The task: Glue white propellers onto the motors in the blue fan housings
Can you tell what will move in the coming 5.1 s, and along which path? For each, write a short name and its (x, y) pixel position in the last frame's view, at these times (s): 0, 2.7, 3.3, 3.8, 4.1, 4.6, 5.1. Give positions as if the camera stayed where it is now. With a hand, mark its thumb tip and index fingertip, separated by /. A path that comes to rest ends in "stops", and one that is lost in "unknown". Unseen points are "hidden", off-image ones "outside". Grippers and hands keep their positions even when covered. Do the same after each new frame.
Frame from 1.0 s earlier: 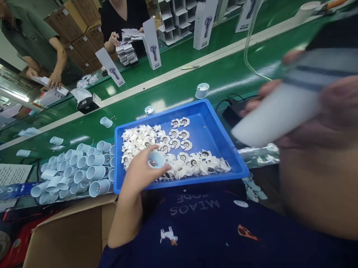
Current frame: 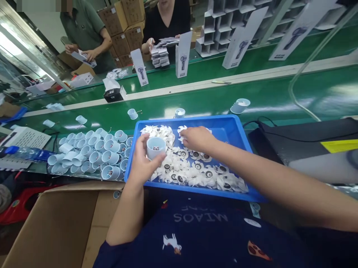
glue dispenser with green lid: (327, 167) (315, 146) outside (333, 106) (330, 107) outside (329, 145)
light blue fan housing: (133, 114) (148, 97) (223, 164) (226, 185) (226, 184) (192, 157) (160, 145)
white propeller: (182, 134) hidden hidden hidden hidden hidden (220, 106)
right hand: (181, 142)/(181, 139) (284, 150)/(302, 135) outside/(297, 76) outside/(262, 124) (345, 132)/(258, 125) outside/(319, 116) (197, 161)/(189, 159)

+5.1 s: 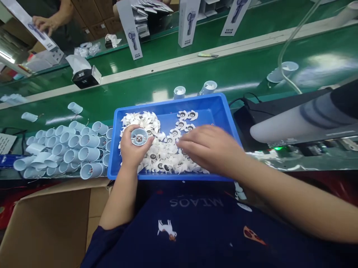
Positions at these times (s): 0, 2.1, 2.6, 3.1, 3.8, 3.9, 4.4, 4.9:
glue dispenser with green lid: (310, 119) hidden hidden outside hidden hidden outside (320, 131)
light blue fan housing: (139, 137) (155, 95) stops
light blue fan housing: hidden hidden (84, 108) (178, 145) (204, 180) (206, 180) (168, 149) (135, 135)
left hand: (152, 137)/(139, 128) (123, 105)/(117, 102) (103, 117)/(81, 102) (182, 160)/(176, 133) (222, 185)/(208, 173) (222, 184)/(210, 173) (176, 159)/(171, 140) (149, 135)/(136, 126)

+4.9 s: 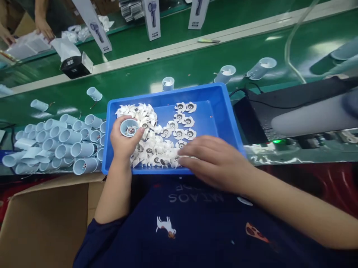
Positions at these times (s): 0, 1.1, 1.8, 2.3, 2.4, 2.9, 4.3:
light blue fan housing: (129, 128) (167, 149) (176, 143) (193, 156) (195, 146) (169, 39) (185, 69)
light blue fan housing: (94, 94) (94, 94) (94, 94) (94, 94) (94, 94) (94, 94) (139, 134)
white propeller: hidden (184, 143) (177, 141) (192, 142) (196, 142) (171, 32) (186, 64)
left hand: (144, 128)/(130, 119) (178, 159)/(173, 133) (182, 149)/(182, 125) (192, 158)/(207, 137) (195, 153)/(205, 126) (162, 63)/(156, 44) (151, 156)/(139, 113)
right hand: (183, 158)/(175, 161) (185, 146)/(182, 138) (176, 149)/(172, 122) (180, 162)/(167, 137) (187, 148)/(170, 127) (251, 163)/(218, 144) unknown

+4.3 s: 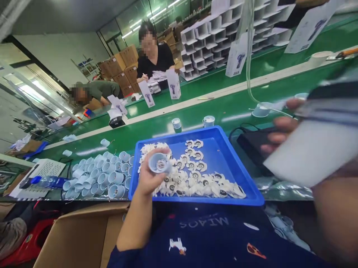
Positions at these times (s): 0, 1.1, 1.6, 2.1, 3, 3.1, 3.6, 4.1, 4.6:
glue dispenser with green lid: (319, 138) (291, 117) (317, 150) (317, 150) (317, 150) (317, 150) (317, 150) (317, 150) (302, 149)
light blue fan housing: (159, 163) (186, 174) (165, 163) (164, 165) (179, 171) (183, 170) (161, 124) (163, 127) (163, 127)
light blue fan housing: (105, 142) (105, 142) (105, 142) (105, 142) (105, 142) (105, 142) (105, 142) (113, 134) (121, 126)
white propeller: hidden hidden hidden hidden (192, 167) (189, 170) (164, 122) hidden hidden
left hand: (167, 175)/(160, 149) (196, 183)/(189, 159) (175, 166)/(166, 155) (174, 167)/(166, 156) (190, 183)/(184, 161) (191, 182)/(187, 162) (167, 132)/(161, 122) unknown
right hand: outside/(271, 105) (295, 122)/(265, 115) unknown

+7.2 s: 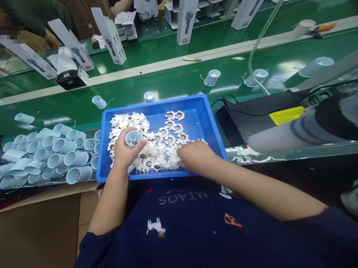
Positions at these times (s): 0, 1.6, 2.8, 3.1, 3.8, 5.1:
glue dispenser with green lid: (310, 128) (310, 128) (310, 128) (300, 115) (272, 81) (296, 125)
light blue fan housing: (133, 139) (167, 144) (157, 94) stops
light blue fan housing: (99, 102) (99, 102) (98, 100) (98, 99) (187, 171) (133, 133)
white propeller: hidden (170, 141) hidden hidden (159, 96) (159, 96)
left hand: (147, 140)/(137, 131) (172, 154)/(165, 130) (128, 86)/(124, 80) (105, 102)/(91, 86) (216, 192)/(197, 163) (146, 138)/(129, 125)
right hand: (181, 162)/(183, 160) (175, 151)/(177, 153) (286, 123)/(348, 99) unknown

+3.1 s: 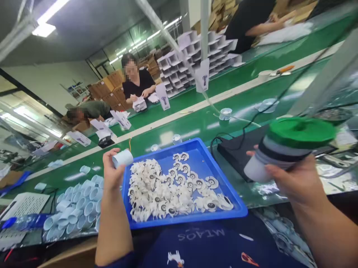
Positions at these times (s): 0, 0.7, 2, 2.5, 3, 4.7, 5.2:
glue dispenser with green lid: (246, 154) (206, 145) (292, 157) (292, 157) (292, 157) hidden hidden
light blue fan housing: (123, 158) (191, 213) (146, 179) (144, 180) (173, 196) (152, 151) (152, 151)
light blue fan housing: hidden hidden hidden hidden hidden (105, 210) (94, 223)
white propeller: hidden hidden hidden (192, 186) (197, 190) (152, 150) (152, 150)
left hand: (127, 160)/(119, 152) (213, 232)/(196, 204) (157, 183)/(143, 173) (153, 183)/(143, 173) (184, 210)/(175, 185) (112, 210)/(101, 204) (102, 227)/(75, 223)

